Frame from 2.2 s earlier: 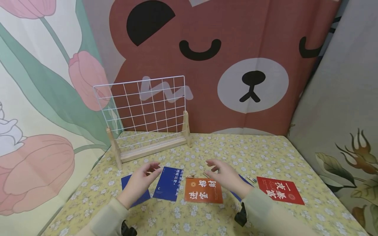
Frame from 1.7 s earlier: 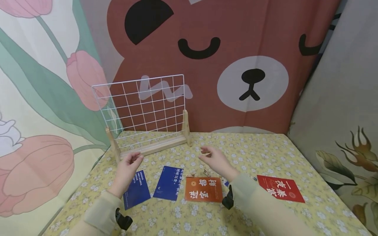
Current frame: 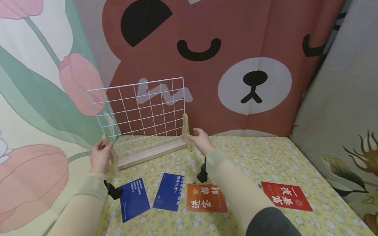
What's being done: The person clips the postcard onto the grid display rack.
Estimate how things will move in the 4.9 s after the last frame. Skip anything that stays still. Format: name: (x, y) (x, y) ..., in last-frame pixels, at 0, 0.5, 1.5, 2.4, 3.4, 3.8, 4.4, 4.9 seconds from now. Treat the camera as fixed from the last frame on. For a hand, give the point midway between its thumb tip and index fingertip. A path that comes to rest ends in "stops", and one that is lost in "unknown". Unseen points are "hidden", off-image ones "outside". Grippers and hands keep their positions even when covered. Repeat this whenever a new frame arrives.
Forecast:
white wire grid rack with wooden base: (145, 121) (144, 120) (151, 120) (171, 120) (197, 121) (199, 122) (203, 123) (203, 124)
left hand: (106, 141) (110, 141) (119, 140) (137, 137) (160, 135) (158, 130) stops
right hand: (192, 131) (193, 131) (198, 133) (218, 131) (241, 125) (243, 127) (248, 129) (250, 134)

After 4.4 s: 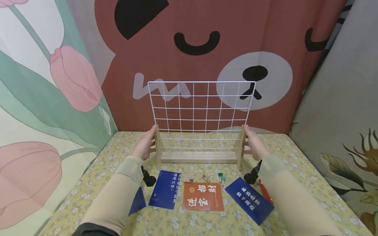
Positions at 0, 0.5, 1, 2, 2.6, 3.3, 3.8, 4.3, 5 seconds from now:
left hand: (158, 127) (157, 128) (157, 126) (158, 130) (157, 131) (157, 131) (151, 138) (157, 160) (170, 177)
right hand: (247, 126) (249, 132) (250, 129) (255, 133) (255, 135) (256, 136) (255, 144) (243, 163) (225, 178)

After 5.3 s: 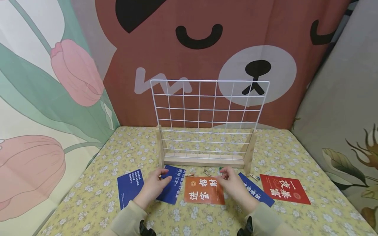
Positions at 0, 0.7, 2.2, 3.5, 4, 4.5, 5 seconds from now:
blue postcard with crescent moon: (170, 185) (170, 185) (170, 185) (170, 187) (167, 188) (170, 193) (170, 188)
wooden clip with red heart: (190, 175) (190, 175) (190, 175) (193, 175) (193, 173) (194, 170) (193, 164)
left hand: (171, 174) (169, 175) (169, 178) (168, 177) (164, 175) (166, 172) (166, 166)
right hand: (219, 175) (201, 176) (191, 176) (193, 172) (194, 171) (194, 168) (195, 161)

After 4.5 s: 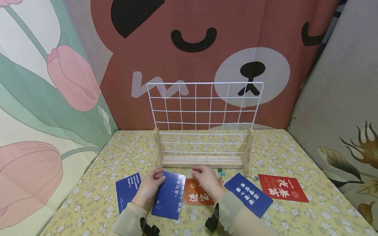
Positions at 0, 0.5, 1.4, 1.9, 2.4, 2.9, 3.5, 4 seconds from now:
blue postcard with crescent moon: (169, 195) (169, 190) (169, 183) (164, 170) (161, 153) (159, 141) (162, 129) (164, 122)
wooden clip with red heart: (193, 172) (191, 166) (190, 147) (189, 139) (185, 131) (183, 126) (179, 112) (174, 101)
left hand: (165, 174) (165, 169) (161, 164) (155, 150) (149, 135) (146, 125) (150, 114) (152, 107)
right hand: (193, 170) (194, 162) (193, 145) (191, 136) (188, 127) (186, 121) (182, 108) (175, 97)

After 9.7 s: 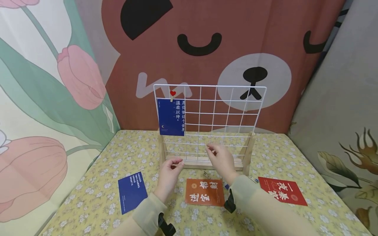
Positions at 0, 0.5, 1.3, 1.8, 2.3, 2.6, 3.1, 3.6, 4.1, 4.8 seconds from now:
orange postcard with white characters: (204, 192) (204, 192) (204, 196) (199, 204) (198, 205) (197, 205) (197, 205) (197, 205) (198, 205) (211, 210)
left hand: (185, 162) (196, 188) (187, 191) (184, 193) (180, 188) (179, 184) (182, 179) (181, 180) (185, 179) (201, 174)
right hand: (207, 147) (213, 170) (216, 189) (216, 201) (204, 191) (197, 186) (194, 188) (193, 188) (193, 188) (207, 189)

